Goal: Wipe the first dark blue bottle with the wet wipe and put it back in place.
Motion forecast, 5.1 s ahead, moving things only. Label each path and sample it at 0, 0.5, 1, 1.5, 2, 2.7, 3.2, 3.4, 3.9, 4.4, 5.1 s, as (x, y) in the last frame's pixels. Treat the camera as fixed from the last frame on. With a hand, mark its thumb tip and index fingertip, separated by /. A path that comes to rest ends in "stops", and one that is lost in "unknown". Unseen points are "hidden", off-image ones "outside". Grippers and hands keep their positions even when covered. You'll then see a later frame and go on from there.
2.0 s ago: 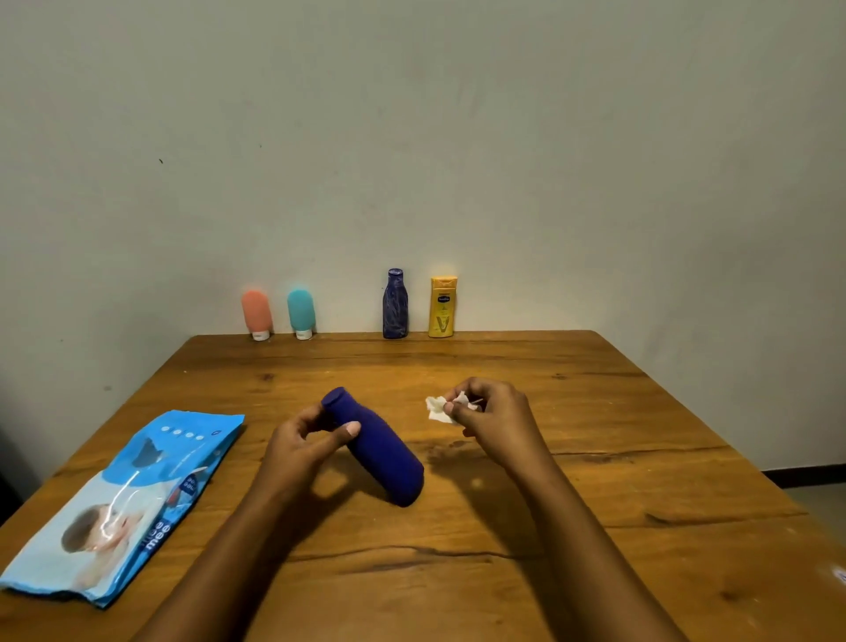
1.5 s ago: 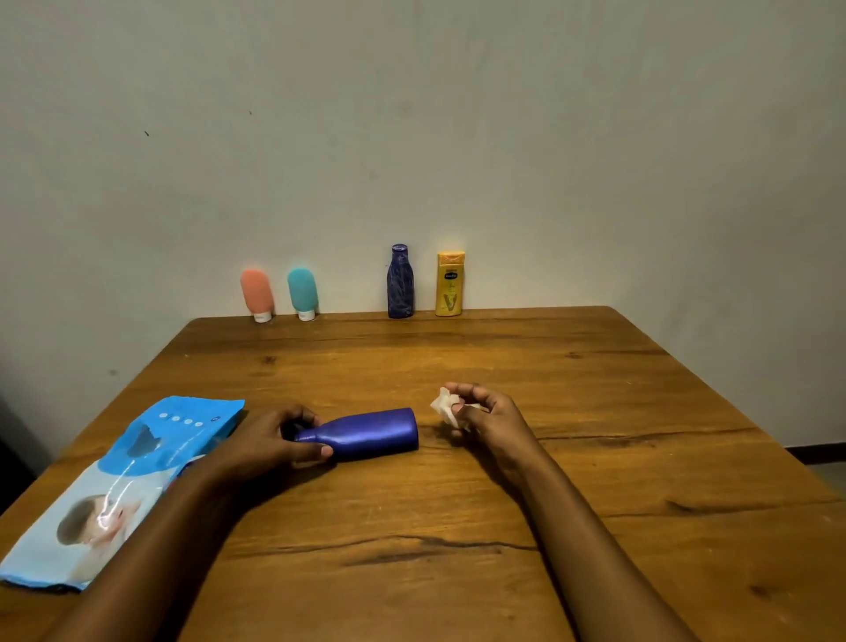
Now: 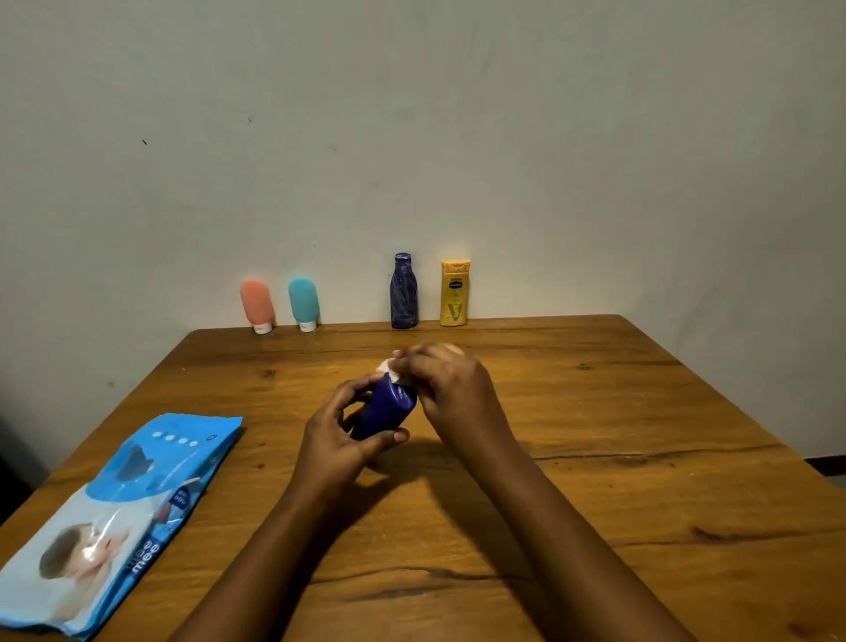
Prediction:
dark blue bottle: (381, 410) (385, 405) (385, 405) (386, 407) (386, 409) (396, 417) (376, 446) (377, 445) (376, 407) (348, 296) (351, 295)
white wet wipe: (389, 368) (406, 357) (422, 373) (421, 397) (422, 393) (440, 420) (459, 421) (458, 423) (464, 426) (428, 375) (421, 367)
left hand: (406, 434)/(382, 374) (406, 433)/(383, 372) (406, 433)/(381, 372) (408, 439)/(386, 377) (407, 439)/(385, 377) (413, 452)/(408, 386) (346, 443)/(376, 395) (358, 416)/(341, 417) (385, 393)/(363, 393) (348, 299)/(335, 285) (345, 301)/(340, 285)
right hand: (412, 378)/(394, 359) (422, 366)/(403, 340) (444, 381)/(423, 355) (440, 413)/(418, 382) (441, 405)/(418, 377) (456, 435)/(438, 405) (472, 429)/(455, 410) (470, 430)/(458, 413) (469, 428)/(462, 414) (435, 376)/(424, 364) (426, 365)/(417, 356)

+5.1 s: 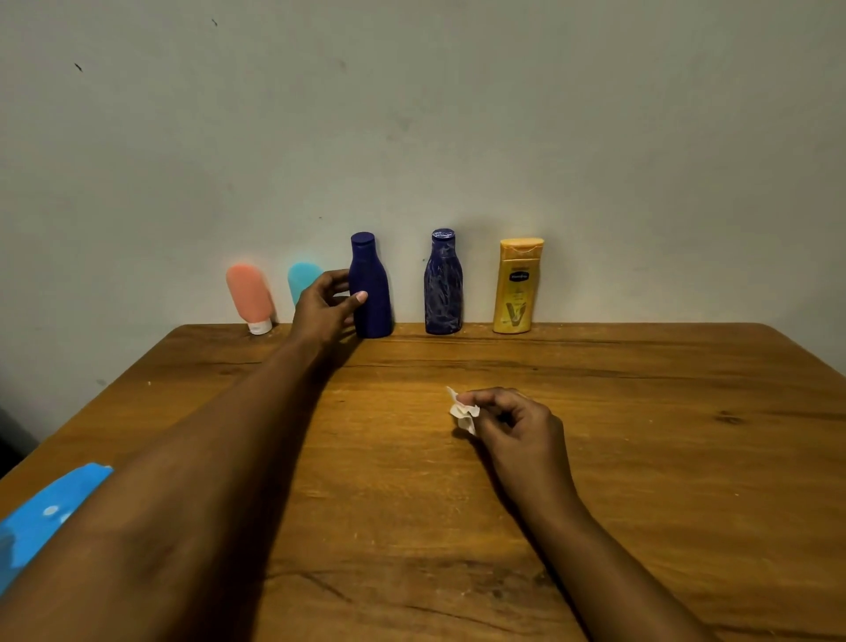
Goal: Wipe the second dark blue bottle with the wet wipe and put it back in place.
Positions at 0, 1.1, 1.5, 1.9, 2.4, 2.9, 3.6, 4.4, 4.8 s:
dark blue bottle: (443, 285) (446, 282) (443, 288) (416, 394) (419, 566) (403, 570) (428, 545) (435, 541) (438, 538)
white wet wipe: (463, 413) (466, 407) (471, 404) (553, 427) (516, 545) (435, 587) (346, 585) (339, 606) (362, 594)
left hand: (361, 296)/(356, 273) (432, 241)/(459, 230) (424, 246)/(439, 232) (346, 387)/(341, 363) (360, 599)/(340, 556) (359, 616)/(344, 556) (367, 616)/(349, 576) (372, 617)/(357, 578) (376, 613)/(359, 572)
right hand: (472, 409)/(457, 395) (476, 405)/(462, 390) (480, 403)/(468, 386) (566, 440)/(563, 409) (533, 545)/(517, 480) (431, 603)/(419, 597) (360, 635)/(346, 591) (358, 629)/(341, 578) (379, 616)/(366, 573)

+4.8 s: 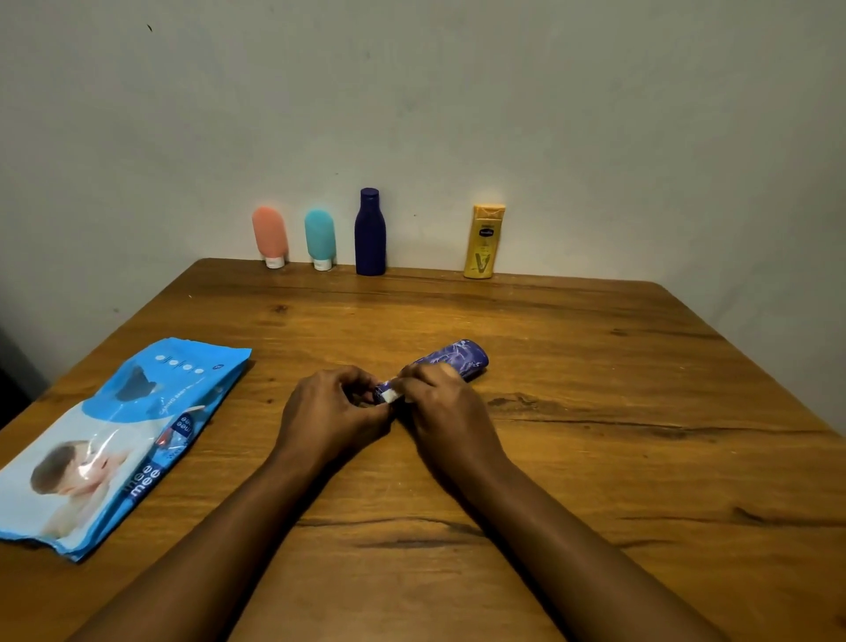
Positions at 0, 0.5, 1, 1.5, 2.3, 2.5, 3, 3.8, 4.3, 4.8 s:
white wet wipe: (390, 394) (429, 384) (410, 392) (424, 379) (437, 373) (413, 388) (422, 385) (450, 377) (398, 369) (426, 353)
left hand: (396, 409)/(385, 390) (398, 410)/(386, 386) (405, 411)/(389, 389) (399, 413)/(387, 384) (398, 414)/(390, 380) (395, 417)/(388, 384) (396, 418)/(389, 386) (394, 390)/(383, 377) (409, 405)/(393, 379) (412, 409)/(401, 372)
right hand: (400, 405)/(392, 384) (442, 387)/(430, 371) (421, 396)/(409, 377) (435, 381)/(424, 362) (446, 380)/(437, 357) (424, 399)/(415, 374) (433, 395)/(425, 373) (460, 375)/(452, 334) (402, 401)/(395, 365) (427, 392)/(424, 348)

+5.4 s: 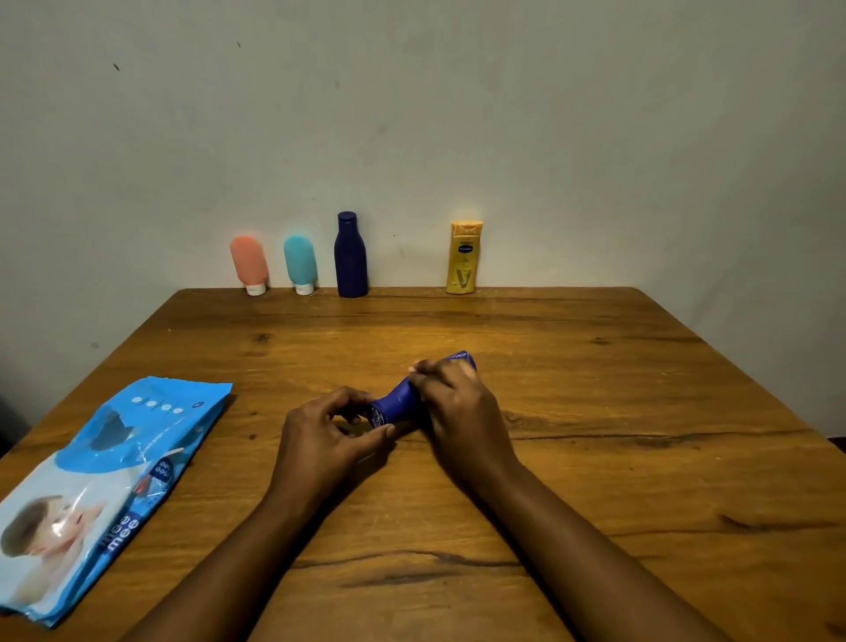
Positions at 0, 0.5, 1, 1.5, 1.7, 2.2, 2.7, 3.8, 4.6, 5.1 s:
dark blue bottle: (418, 393) (418, 393) (417, 392) (418, 394) (423, 385) (415, 400) (419, 396) (428, 383) (426, 388) (436, 415)
white wet wipe: (412, 372) (428, 378) (421, 395) (447, 382) (381, 400) (436, 383) (447, 369) (380, 391) (482, 369) (494, 364)
left hand: (389, 436)/(379, 401) (386, 432)/(378, 402) (389, 429)/(377, 417) (388, 419)/(378, 413) (381, 418)/(374, 421) (384, 428)/(376, 416) (389, 412)/(382, 408) (387, 431)/(382, 390) (374, 428)/(378, 383) (385, 460)/(381, 409)
right hand: (424, 403)/(414, 368) (438, 391)/(424, 364) (425, 404)/(414, 379) (454, 386)/(443, 367) (389, 426)/(378, 396) (443, 390)/(429, 366) (453, 387)/(441, 363) (388, 430)/(377, 392) (486, 368)/(476, 350) (501, 363)/(493, 344)

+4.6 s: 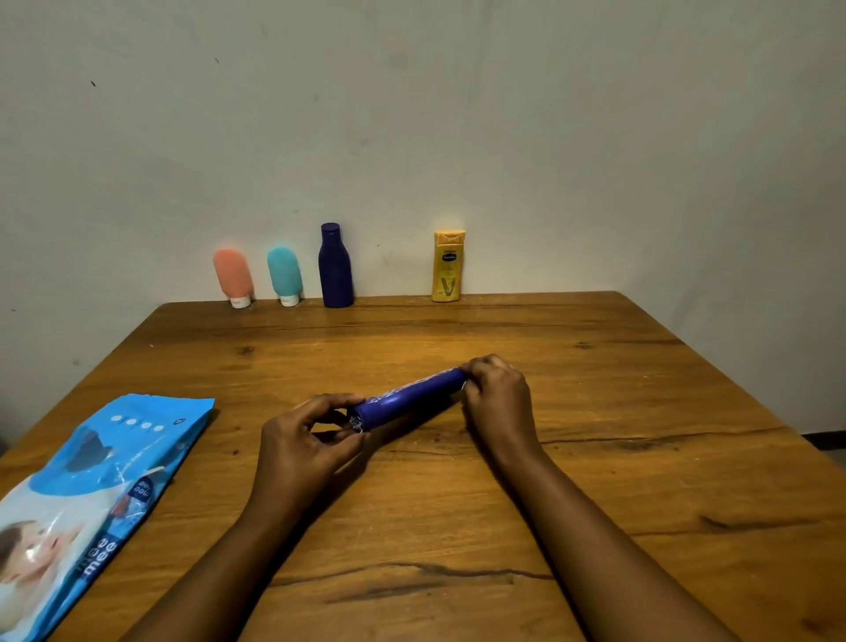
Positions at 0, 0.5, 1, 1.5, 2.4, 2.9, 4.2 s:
dark blue bottle: (408, 398) (419, 425) (409, 434) (411, 419) (419, 416) (417, 416) (426, 403)
white wet wipe: (465, 377) (477, 372) (416, 417) (415, 423) (452, 401) (435, 417) (375, 420)
left hand: (358, 440)/(360, 395) (370, 472)/(364, 421) (378, 463)/(373, 432) (382, 460)/(372, 435) (385, 458)/(375, 429) stops
right hand: (469, 376)/(459, 359) (483, 370)/(476, 352) (424, 417)/(413, 396) (417, 444)/(410, 419) (457, 404)/(448, 388) (438, 416)/(430, 400) (377, 445)/(367, 423)

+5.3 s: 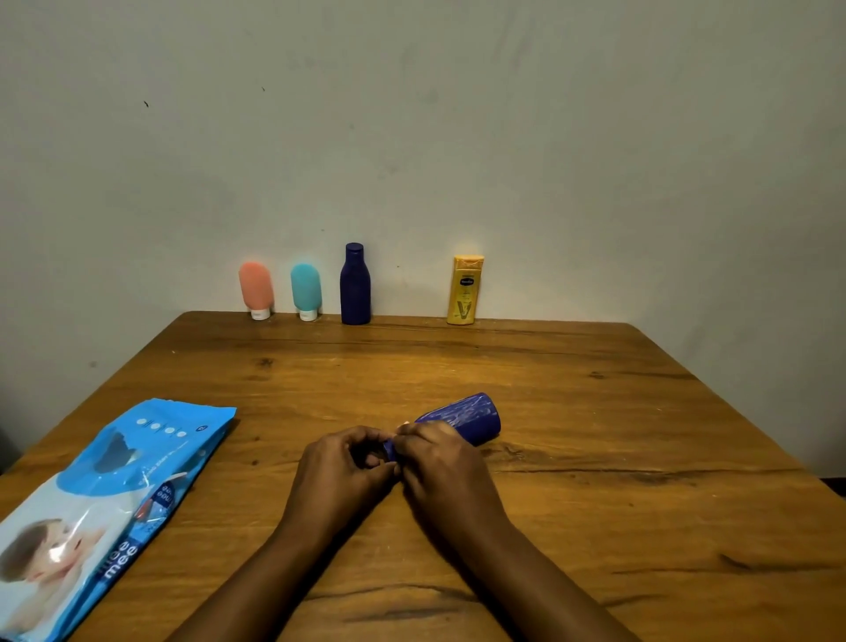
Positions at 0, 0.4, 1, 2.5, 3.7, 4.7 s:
white wet wipe: (403, 428) (430, 419) (477, 407) (507, 403) (437, 413) (475, 391)
left hand: (397, 469)/(397, 445) (401, 473)/(395, 443) (399, 471)/(396, 441) (406, 454)/(389, 421) (413, 471)/(402, 427) (403, 462)/(401, 437)
right hand: (400, 454)/(388, 428) (429, 445)/(421, 418) (475, 425)/(466, 411) (510, 412)/(506, 394) (432, 448)/(425, 418) (477, 426)/(469, 385)

